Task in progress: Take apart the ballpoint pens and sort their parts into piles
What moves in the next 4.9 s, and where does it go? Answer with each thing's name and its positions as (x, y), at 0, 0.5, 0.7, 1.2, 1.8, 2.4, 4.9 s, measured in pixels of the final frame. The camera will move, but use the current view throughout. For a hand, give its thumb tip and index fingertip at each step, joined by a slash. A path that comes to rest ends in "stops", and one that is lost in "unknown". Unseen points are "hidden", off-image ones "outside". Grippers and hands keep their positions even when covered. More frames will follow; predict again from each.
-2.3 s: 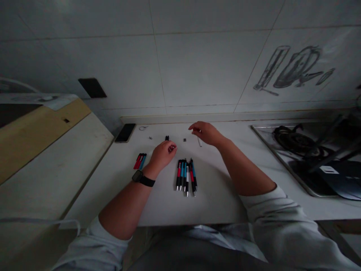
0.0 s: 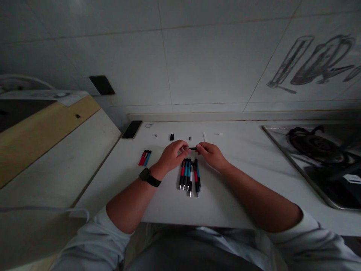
left hand: (190, 151)/(189, 149) (187, 146)/(183, 153) (187, 146)/(184, 153) (188, 146)/(185, 154) (187, 146)/(184, 153) (187, 145)/(184, 154) (156, 137)/(157, 137)

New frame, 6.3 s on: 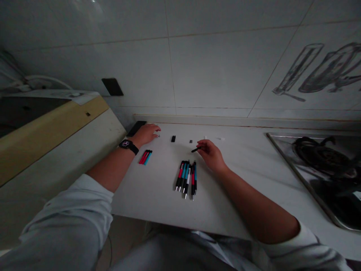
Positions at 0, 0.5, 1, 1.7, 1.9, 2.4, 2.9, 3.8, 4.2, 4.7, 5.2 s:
black pen grip: (195, 150) (193, 154) (175, 137) (173, 138) (174, 139) (174, 139) (175, 138) (172, 138) stops
black pen grip: (172, 139) (172, 139) (169, 138) (165, 138) (164, 138) (167, 138) (171, 137) (168, 137) stops
left hand: (158, 135)/(160, 132) (192, 161)/(198, 152) (177, 141)/(177, 136) (173, 144)/(174, 136) (166, 144)/(170, 133) (167, 143)/(171, 135) (175, 143)/(176, 137) (170, 142)/(173, 138) (171, 138)/(174, 129) (185, 152)/(189, 149) (186, 154)/(191, 153)
right hand: (198, 150)/(199, 144) (195, 154)/(198, 141) (200, 149)/(200, 142) (200, 150)/(198, 145) (200, 151)/(198, 145) (199, 151)/(196, 146) (199, 152)/(195, 149) (197, 153)/(194, 150) (194, 161)/(192, 161) (197, 168)/(195, 167) (200, 168)/(201, 164)

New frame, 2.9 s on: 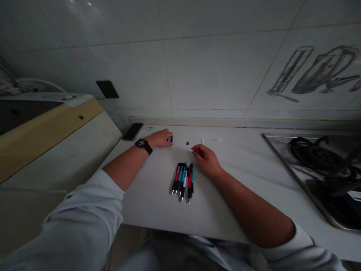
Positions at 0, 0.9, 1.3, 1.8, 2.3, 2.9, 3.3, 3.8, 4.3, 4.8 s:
blue pen barrel: (192, 177) (192, 177) (192, 177) (193, 178) (197, 177) (195, 159) (187, 154) stops
black pen grip: (193, 188) (193, 188) (193, 188) (194, 187) (196, 187) (196, 169) (197, 157) (196, 152) (194, 154) (193, 155)
left hand: (172, 145)/(173, 138) (167, 144)/(170, 140) (168, 140)/(171, 130) (182, 154)/(186, 151) (183, 156)/(187, 155) (183, 158)/(187, 150) (183, 154)/(183, 153) stops
right hand: (195, 154)/(192, 150) (194, 155)/(191, 152) (191, 164)/(189, 163) (194, 170)/(192, 169) (197, 170)/(198, 166) (197, 163)/(195, 154) (192, 158)/(192, 154) (195, 154)/(192, 152) (195, 155)/(192, 155) (196, 153)/(195, 158)

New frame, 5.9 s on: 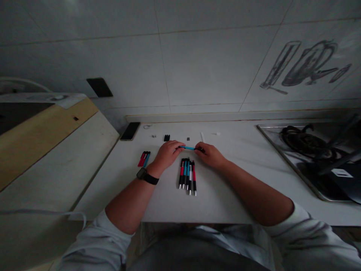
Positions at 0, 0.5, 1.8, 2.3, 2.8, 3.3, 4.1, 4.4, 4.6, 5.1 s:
blue pen barrel: (188, 148) (188, 148) (172, 145) (155, 156) (150, 161) (150, 161) (146, 161) stops
black pen grip: (199, 149) (197, 149) (202, 151) (203, 151) (203, 151) (203, 152) (202, 147) (197, 150) (191, 151) (184, 152)
white ink refill: hidden hidden (192, 149) (192, 148) (192, 149) (192, 149) (194, 142) (198, 140) (197, 144) (199, 142)
left hand: (183, 149)/(186, 147) (183, 149)/(186, 147) (168, 142)/(167, 138) (157, 148)/(158, 149) (158, 154)/(156, 153) (156, 154)/(155, 152) (151, 153)/(151, 151) (180, 148)/(179, 145) (193, 156)/(191, 150) (187, 154)/(189, 149)
right hand: (196, 152)/(195, 151) (196, 151)/(194, 150) (199, 152)/(198, 153) (199, 152)/(198, 153) (199, 152)/(198, 153) (199, 153)/(198, 154) (197, 147)/(197, 147) (196, 144)/(198, 145) (194, 148)/(196, 149) (197, 144)/(198, 145)

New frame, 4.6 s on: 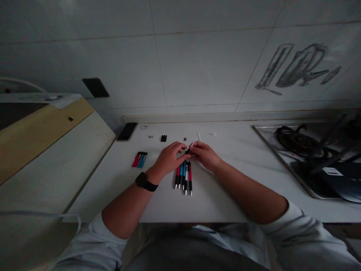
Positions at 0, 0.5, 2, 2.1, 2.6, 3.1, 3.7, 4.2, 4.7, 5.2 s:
black pen grip: (188, 151) (181, 152) (177, 151) (177, 151) (178, 152) (177, 149) (176, 148) (173, 146) (172, 146) (176, 151)
white ink refill: (193, 144) (196, 142) (197, 137) stops
small metal spring: hidden (187, 149) (184, 148) (184, 148) (184, 149) (194, 128) (189, 137) (187, 138) stops
left hand: (189, 156)/(187, 151) (183, 154)/(186, 149) (181, 152)/(182, 152) (181, 151)/(181, 151) (182, 152)/(183, 151) (181, 151)/(180, 146) (180, 150)/(179, 145) (177, 147)/(176, 142) (177, 147)/(175, 142) (180, 153)/(181, 145)
right hand: (190, 148)/(193, 149) (193, 144)/(195, 145) (200, 143)/(198, 142) (193, 147)/(192, 145) (186, 149)/(187, 149) (196, 127)/(195, 128) (190, 135)/(190, 136) (190, 138)/(188, 137) (189, 138)/(188, 138) (183, 146)/(184, 149)

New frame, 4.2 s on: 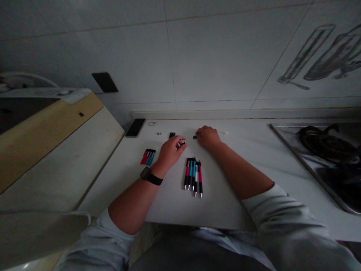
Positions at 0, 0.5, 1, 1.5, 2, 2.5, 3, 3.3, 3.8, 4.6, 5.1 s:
black pen grip: (182, 144) (181, 144) (185, 149) (194, 144) (192, 146) (193, 144) (193, 144) (193, 144) (195, 141) stops
left hand: (186, 146)/(185, 140) (185, 145)/(184, 140) (189, 151)/(190, 144) (189, 146)/(188, 145) (187, 144)/(186, 149) (186, 144)/(186, 146) (187, 144)/(187, 144) (187, 144)/(187, 145) (185, 143)/(185, 143) (162, 134)/(164, 135) (161, 134)/(163, 134)
right hand: (199, 136)/(197, 135) (199, 136)/(197, 136) (192, 145)/(193, 147) (199, 141)/(199, 150) (196, 144)/(197, 152) (195, 146)/(195, 145) (194, 146)/(195, 148) (194, 146)/(196, 146) (197, 145)/(199, 142) stops

